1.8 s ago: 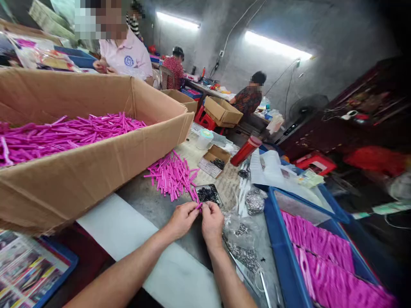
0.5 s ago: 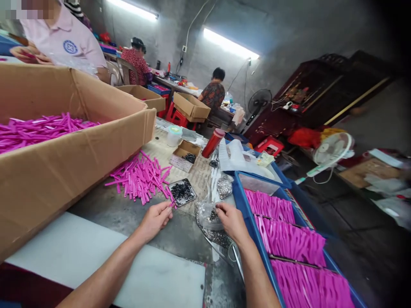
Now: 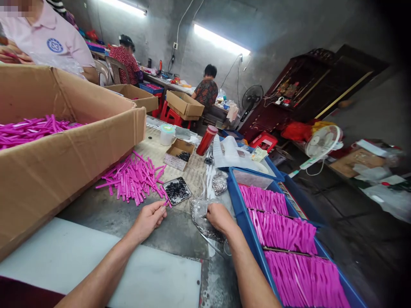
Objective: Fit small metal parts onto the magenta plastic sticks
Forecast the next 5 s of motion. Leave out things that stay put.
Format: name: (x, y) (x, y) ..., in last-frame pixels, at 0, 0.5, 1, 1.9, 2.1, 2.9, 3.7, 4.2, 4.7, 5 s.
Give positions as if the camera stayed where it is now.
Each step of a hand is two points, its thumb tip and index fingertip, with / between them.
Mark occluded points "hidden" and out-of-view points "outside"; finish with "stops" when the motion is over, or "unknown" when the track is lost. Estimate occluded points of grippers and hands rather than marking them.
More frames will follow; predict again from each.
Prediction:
magenta plastic stick: (166, 204) (165, 204) (165, 204) (165, 204) (166, 205) (167, 206) (172, 209) (189, 227) (193, 229) (192, 229)
small silver metal part: hidden hidden hidden (186, 239) (189, 236) hidden (188, 227) (192, 228) stops
left hand: (168, 208)/(166, 212) (167, 208)/(167, 212) (167, 209)/(168, 211) (166, 209)/(167, 214) (166, 210)/(166, 215) (166, 212)/(170, 212) (168, 218)/(176, 210) (184, 238)/(193, 227) (189, 240)/(198, 229) (188, 241)/(197, 229)
right hand: (209, 213)/(206, 215) (209, 213)/(206, 215) (210, 212)/(207, 216) (190, 237)/(187, 239) (193, 234)/(188, 237) (189, 237)/(187, 240) (189, 229)/(189, 233) (195, 229)/(194, 232) (197, 232)/(195, 234) (198, 228)/(192, 235)

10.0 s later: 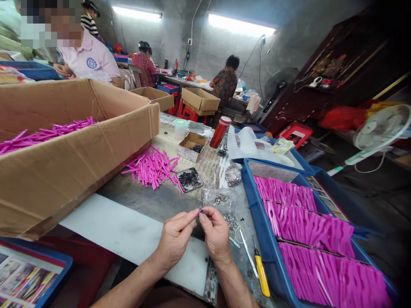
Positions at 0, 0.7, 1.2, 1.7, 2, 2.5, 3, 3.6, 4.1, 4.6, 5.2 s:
left hand: (194, 223)/(202, 213) (194, 224)/(202, 214) (194, 223)/(203, 214) (195, 223)/(203, 214) (195, 223)/(202, 214) (195, 224)/(202, 214) (195, 225)/(202, 214) (196, 221)/(202, 211) (195, 220)/(201, 210) (196, 219)/(203, 209) (190, 214)/(196, 205)
right hand: (201, 214)/(200, 213) (202, 214)/(199, 216) (202, 214)/(200, 215) (205, 213)/(199, 218) (202, 214)/(199, 218) (202, 215)/(199, 217) (204, 214)/(199, 218) (202, 213)/(200, 214) (201, 211)/(198, 217) (204, 209)/(200, 215) (224, 196)/(221, 200)

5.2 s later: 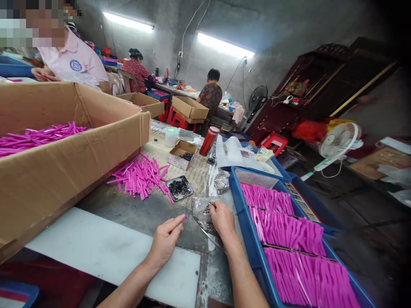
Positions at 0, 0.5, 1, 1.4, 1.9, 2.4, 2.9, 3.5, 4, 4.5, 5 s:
small silver metal part: hidden hidden hidden hidden (191, 233) (192, 231) (191, 229) (192, 231) (191, 229) (192, 223) (192, 222)
left hand: (181, 225)/(187, 216) (180, 225)/(187, 217) (179, 224)/(186, 215) (179, 225)/(186, 216) (179, 225)/(186, 216) (180, 226)/(185, 216) (179, 226)/(185, 216) (179, 227)/(185, 217) (179, 227)/(185, 217) (182, 228)/(188, 217) (186, 233)/(193, 222)
right hand: (214, 205)/(211, 209) (206, 210)/(204, 211) (210, 205)/(207, 210) (200, 226)/(198, 232) (197, 233)/(193, 235) (195, 232)/(192, 235) (195, 230)/(193, 234) (195, 231)/(193, 237) (195, 231)/(193, 234) (193, 224)/(192, 226) (194, 223)/(194, 227)

